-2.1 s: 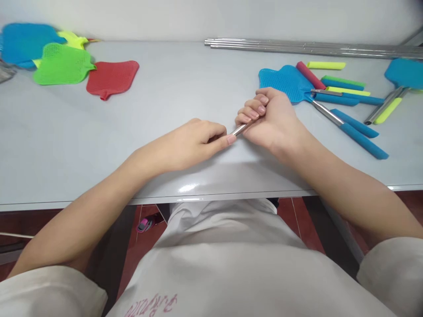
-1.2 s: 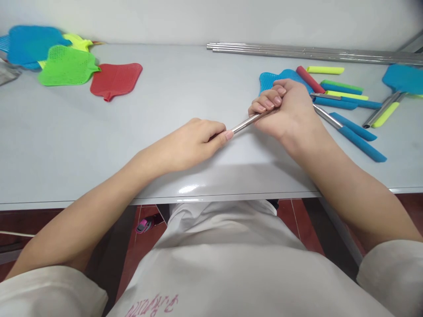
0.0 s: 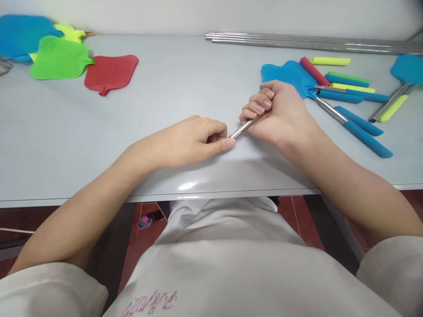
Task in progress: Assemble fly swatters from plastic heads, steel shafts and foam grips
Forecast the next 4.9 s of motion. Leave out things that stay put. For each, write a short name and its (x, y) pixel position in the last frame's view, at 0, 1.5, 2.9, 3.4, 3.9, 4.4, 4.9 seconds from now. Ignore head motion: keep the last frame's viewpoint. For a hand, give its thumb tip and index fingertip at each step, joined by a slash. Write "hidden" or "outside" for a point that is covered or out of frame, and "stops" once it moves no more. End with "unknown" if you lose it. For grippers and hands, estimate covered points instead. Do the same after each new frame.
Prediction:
telescopic steel shaft: (244, 128) (242, 133) (248, 119) (254, 109) (253, 111) (253, 112) (250, 117)
left hand: (235, 146)/(215, 154) (235, 155)/(213, 157) (230, 133)/(211, 148) (231, 124)/(208, 141) (230, 129)/(208, 143) (231, 130)/(207, 143) (233, 137)/(207, 148)
right hand: (259, 85)/(273, 100) (246, 93)/(263, 105) (274, 80)/(282, 97) (283, 75)/(291, 91) (281, 76)/(290, 91) (278, 77)/(289, 91) (271, 81)/(283, 92)

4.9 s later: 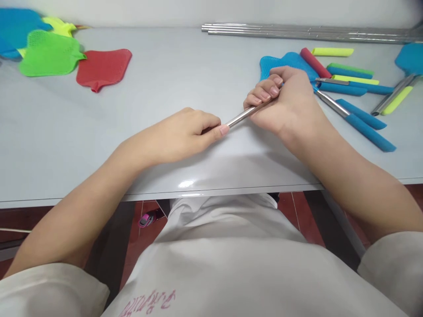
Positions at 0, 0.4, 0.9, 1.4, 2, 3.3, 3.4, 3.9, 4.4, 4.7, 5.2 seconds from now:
telescopic steel shaft: (249, 112) (238, 129) (238, 131) (241, 123) (241, 123) (235, 137) (234, 138) (233, 141) stops
right hand: (269, 74)/(282, 85) (246, 88)/(262, 101) (245, 91)/(261, 103) (258, 84)/(270, 99) (260, 84)/(271, 98) (235, 93)/(254, 107) (236, 93)/(254, 107) (236, 96)/(254, 107) stops

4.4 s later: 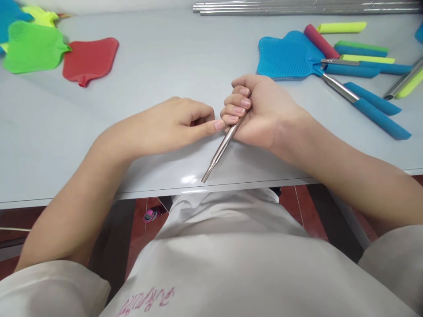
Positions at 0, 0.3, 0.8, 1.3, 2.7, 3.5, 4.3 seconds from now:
telescopic steel shaft: (230, 135) (230, 134) (230, 134) (230, 134) (243, 106) (247, 101) (251, 88)
left hand: (224, 130)/(200, 142) (221, 130)/(201, 142) (219, 129)/(199, 140) (217, 128)/(198, 140) (220, 127)/(204, 145) (219, 115)/(208, 135) (222, 104)/(213, 129)
right hand: (228, 82)/(251, 96) (229, 83)/(250, 96) (227, 82)/(250, 96) (230, 85)/(250, 96) (270, 57)/(276, 78) (287, 42)/(282, 81) (287, 37)/(292, 67)

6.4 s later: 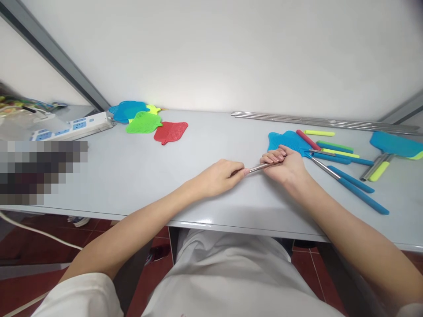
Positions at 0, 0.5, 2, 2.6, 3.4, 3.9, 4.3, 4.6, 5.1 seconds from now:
telescopic steel shaft: (261, 166) (260, 169) (250, 185) (248, 188) (248, 189) (247, 190) (250, 183) stops
right hand: (277, 147)/(285, 156) (274, 149)/(282, 157) (257, 157)/(267, 165) (254, 158)/(265, 165) unknown

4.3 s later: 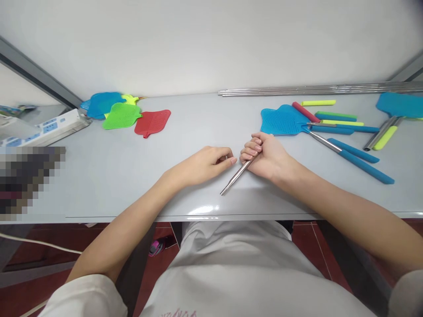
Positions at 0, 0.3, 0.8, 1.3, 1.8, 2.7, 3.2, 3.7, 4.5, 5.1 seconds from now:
telescopic steel shaft: (243, 168) (242, 169) (242, 170) (241, 170) (241, 172) (240, 178) (240, 178) (240, 177) (241, 177) (240, 171)

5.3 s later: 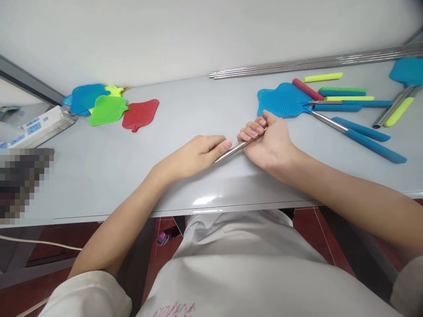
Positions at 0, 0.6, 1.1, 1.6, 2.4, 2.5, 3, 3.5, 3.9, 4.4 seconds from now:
telescopic steel shaft: (245, 143) (252, 132) (252, 133) (252, 133) (242, 149) (243, 148) (253, 131) (257, 126) stops
left hand: (232, 142)/(219, 159) (232, 142)/(226, 159) (232, 142)/(225, 160) (233, 143)/(225, 161) (233, 146)/(217, 161) (234, 146)/(217, 161) (233, 143)/(227, 162) (231, 141)/(223, 160) (231, 143)/(217, 158) (233, 143)/(220, 160)
right hand: (259, 112)/(266, 126) (276, 100)/(278, 111) (275, 101)/(278, 112) (272, 103)/(278, 113) (256, 114)/(266, 122) (257, 113)/(267, 121) (274, 101)/(281, 111) (279, 97)/(287, 107) (282, 95)/(287, 108) (279, 97)/(283, 113)

